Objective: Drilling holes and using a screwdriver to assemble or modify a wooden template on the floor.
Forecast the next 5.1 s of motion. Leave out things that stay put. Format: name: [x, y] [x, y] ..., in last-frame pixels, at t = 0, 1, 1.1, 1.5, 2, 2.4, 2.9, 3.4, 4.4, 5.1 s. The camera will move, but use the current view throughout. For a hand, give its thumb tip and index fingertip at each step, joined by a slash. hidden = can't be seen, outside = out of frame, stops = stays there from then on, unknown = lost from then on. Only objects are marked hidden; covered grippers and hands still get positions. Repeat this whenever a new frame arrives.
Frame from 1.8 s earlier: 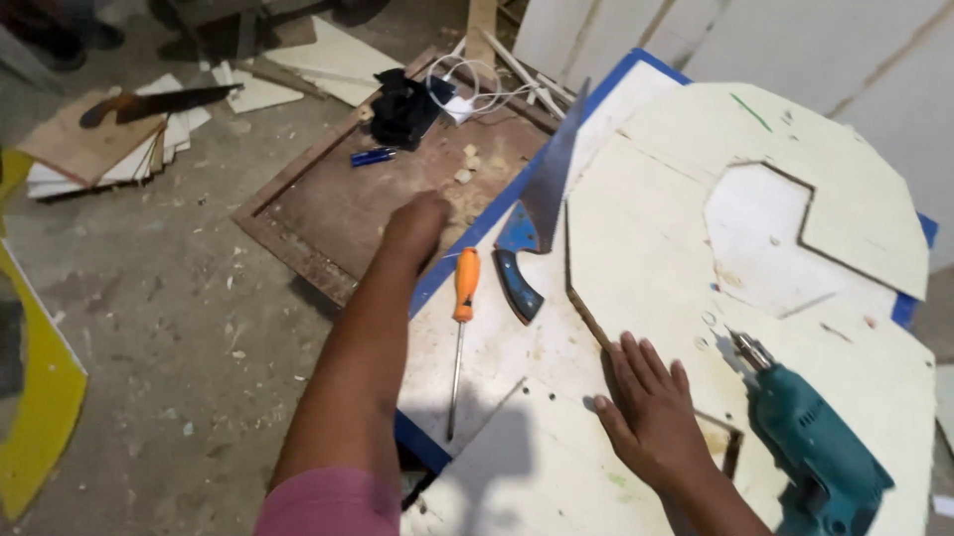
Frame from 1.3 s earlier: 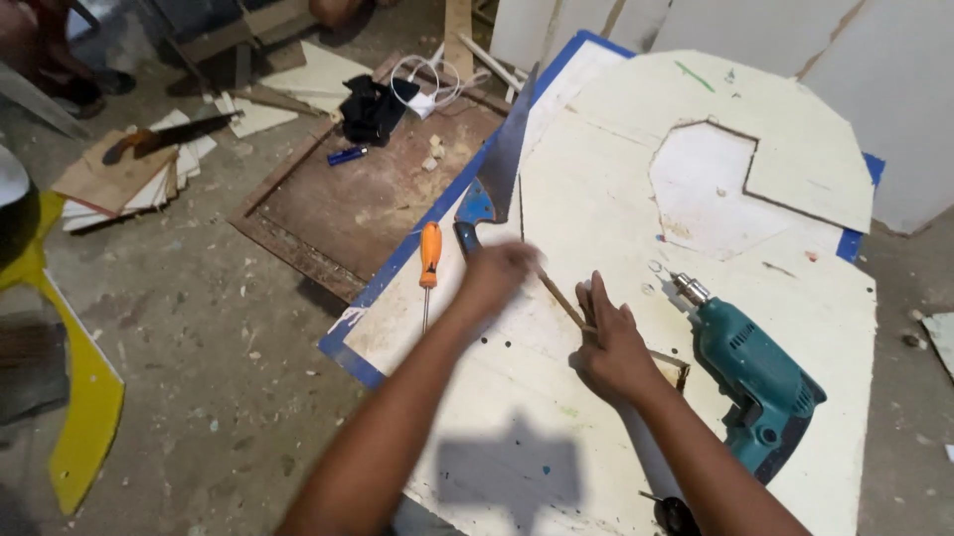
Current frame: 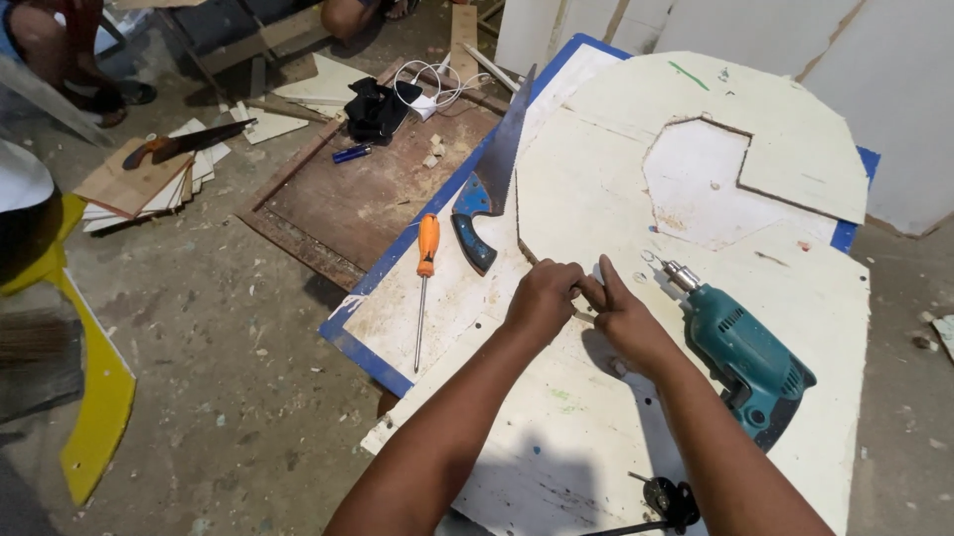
orange-handled screwdriver: [425, 272] [425, 272] [425, 272] [452, 185] [556, 223] [562, 225] [590, 224] [607, 219] [596, 220] [624, 213]
left hand: [576, 288]/[579, 290] [494, 254]/[489, 233] [453, 253]/[428, 230] [456, 202]/[442, 188] [564, 224]/[542, 193] [568, 226]/[546, 191] [589, 222]/[581, 154] [606, 231]/[610, 154] [618, 221]/[591, 149] [619, 224]/[623, 170]
right hand: [605, 330]/[611, 261] [605, 331]/[609, 259] [603, 330]/[606, 258] [604, 331]/[605, 258] [605, 331]/[606, 259] [605, 333]/[606, 260] [595, 325]/[590, 261] [578, 299]/[579, 276] [578, 297]/[574, 282] [672, 186]/[673, 136]

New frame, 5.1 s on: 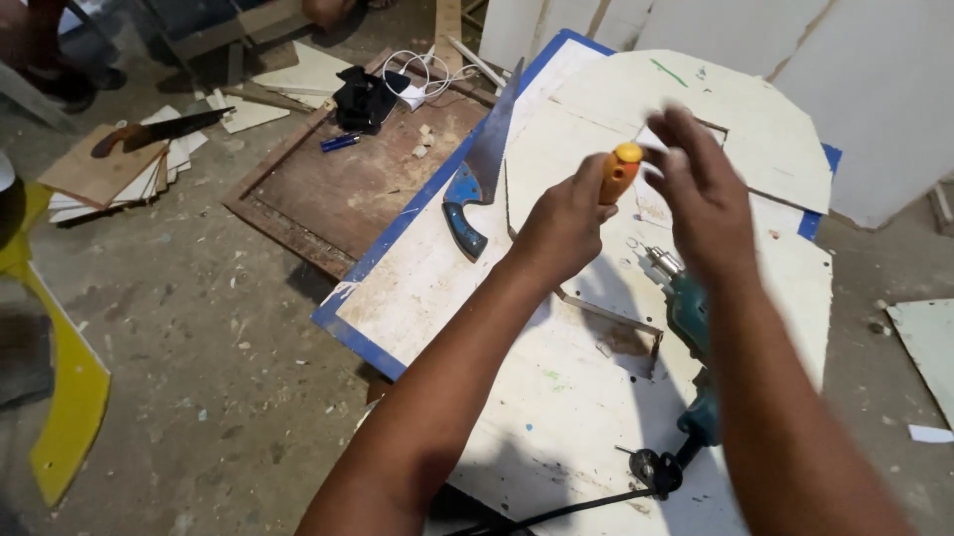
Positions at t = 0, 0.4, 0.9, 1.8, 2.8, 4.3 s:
orange-handled screwdriver: [608, 199] [602, 221] [595, 224] [627, 226] [603, 233] hidden
left hand: [604, 211]/[608, 159] [597, 265]/[586, 245] [563, 277]/[572, 277] [648, 223]/[628, 203] [613, 196]/[622, 181] [610, 224]/[603, 227]
right hand: [654, 172]/[654, 127] [628, 195]/[606, 155] [628, 202]/[615, 172] [595, 178]/[641, 193] [564, 188]/[538, 169] [601, 134]/[580, 127]

